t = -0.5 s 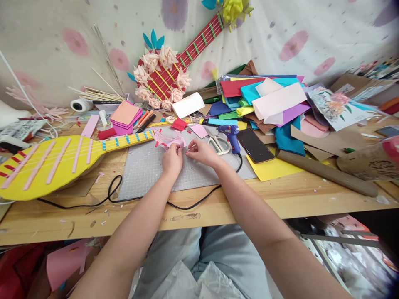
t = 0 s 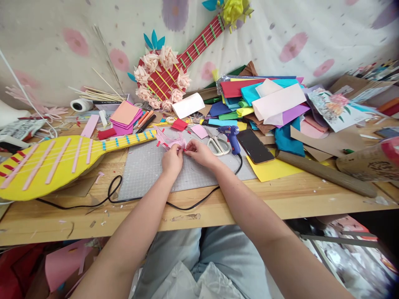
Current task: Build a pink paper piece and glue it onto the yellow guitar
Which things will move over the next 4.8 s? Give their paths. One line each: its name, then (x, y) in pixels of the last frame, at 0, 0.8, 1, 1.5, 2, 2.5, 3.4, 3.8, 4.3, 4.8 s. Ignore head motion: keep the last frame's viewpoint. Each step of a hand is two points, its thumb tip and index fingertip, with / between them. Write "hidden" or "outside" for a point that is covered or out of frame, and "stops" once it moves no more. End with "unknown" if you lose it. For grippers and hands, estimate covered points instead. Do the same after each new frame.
pink folded paper piece with red pegs: (170, 141) (165, 140) (164, 140) stops
blue hot glue gun: (230, 135) (230, 135) (230, 135) (232, 126) (190, 138) (188, 140) (187, 142) stops
left hand: (181, 149)/(182, 148) (165, 153)/(169, 148) (173, 156)/(168, 148) (169, 157)/(168, 150) (169, 156)/(167, 151) (168, 154)/(163, 152) (168, 153)/(159, 151) stops
right hand: (186, 152)/(186, 150) (213, 151)/(221, 154) (230, 145)/(241, 145) (224, 130)/(224, 134) (184, 144)/(191, 148) (183, 146)/(191, 149) (181, 148)/(189, 148) stops

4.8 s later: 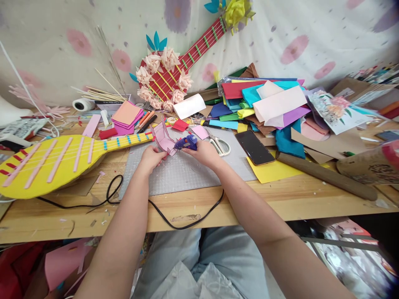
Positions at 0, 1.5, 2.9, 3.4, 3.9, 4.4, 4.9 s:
blue hot glue gun: (188, 144) (231, 135) stops
left hand: (169, 154)/(160, 151) (162, 154)/(158, 153) stops
right hand: (181, 150)/(189, 149) (209, 137)/(206, 135) (171, 159)/(166, 154) (169, 161)/(164, 156) (169, 161)/(164, 155) (169, 161)/(165, 156) (174, 158)/(171, 150)

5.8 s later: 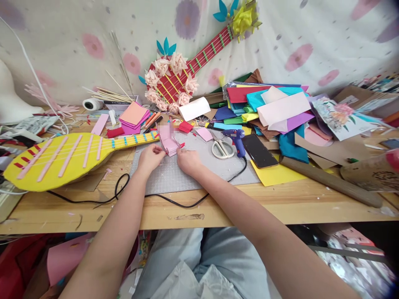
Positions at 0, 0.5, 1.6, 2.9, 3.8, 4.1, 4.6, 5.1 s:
left hand: (163, 153)/(162, 151) (150, 149)/(147, 141) (176, 165)/(175, 154) (176, 166)/(174, 156) (176, 166)/(175, 153) (176, 166)/(175, 153) (176, 167)/(175, 154) (151, 146)/(142, 140)
right hand: (180, 155)/(179, 153) (181, 156)/(179, 153) (179, 155)/(179, 153) (182, 151)/(183, 148) (175, 148)/(188, 148) (174, 146)/(186, 145) stops

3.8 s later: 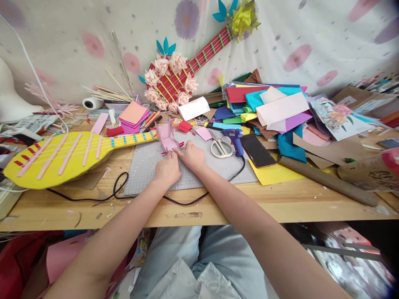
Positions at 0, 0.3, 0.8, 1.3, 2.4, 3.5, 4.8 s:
left hand: (174, 165)/(173, 152) (175, 165)/(174, 152) (174, 165)/(174, 153) (150, 145)/(141, 138) (165, 152)/(162, 155) (151, 146)/(152, 143) (153, 148)/(153, 144)
right hand: (174, 147)/(186, 147) (173, 145)/(185, 144) (174, 148)/(185, 144) (173, 148)/(185, 144) (181, 147)/(180, 141) (193, 141)/(193, 144) (201, 138)/(201, 133)

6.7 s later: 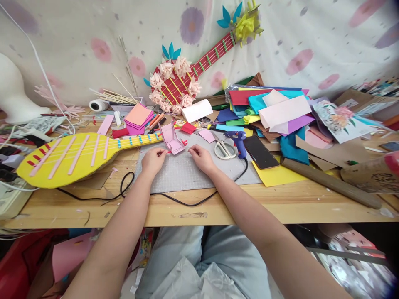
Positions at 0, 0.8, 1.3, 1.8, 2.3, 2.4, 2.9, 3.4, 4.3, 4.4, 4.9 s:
left hand: (167, 151)/(167, 153) (166, 151)/(167, 152) (165, 153)/(167, 152) (165, 153)/(167, 153) (161, 154)/(161, 154) (157, 153)/(158, 153) (157, 147)/(157, 152) (163, 152)/(165, 152) (161, 153)/(161, 155) (157, 151)/(158, 153) (169, 152)/(162, 143)
right hand: (190, 150)/(189, 153) (190, 151)/(189, 153) (191, 151)/(189, 153) (190, 151)/(189, 153) (190, 151)/(189, 154) (190, 151)/(189, 154) (191, 149)/(189, 152) (191, 149)/(189, 153) (191, 150)/(189, 153) (191, 149)/(189, 153) (200, 145)/(195, 142)

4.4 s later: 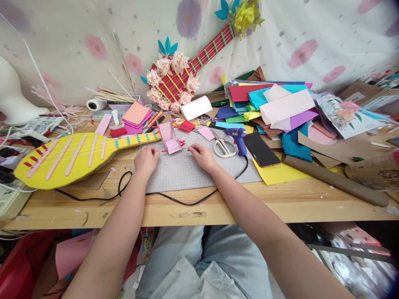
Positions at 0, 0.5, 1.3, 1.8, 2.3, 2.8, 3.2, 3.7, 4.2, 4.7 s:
pink folded paper piece with red pegs: (170, 139) (169, 139) (181, 138) stops
left hand: (155, 150)/(156, 152) (167, 151)/(160, 143) (179, 147)/(172, 136) (170, 151)/(170, 152) (165, 151)/(166, 152) (169, 151)/(170, 151) (170, 152)/(172, 151) (176, 155)/(174, 154) stops
right hand: (190, 148)/(188, 152) (199, 143)/(194, 141) (196, 143)/(191, 140) (184, 150)/(185, 149) (208, 135)/(207, 148) (204, 138)/(205, 142) (203, 137)/(202, 150) (183, 155)/(182, 151) stops

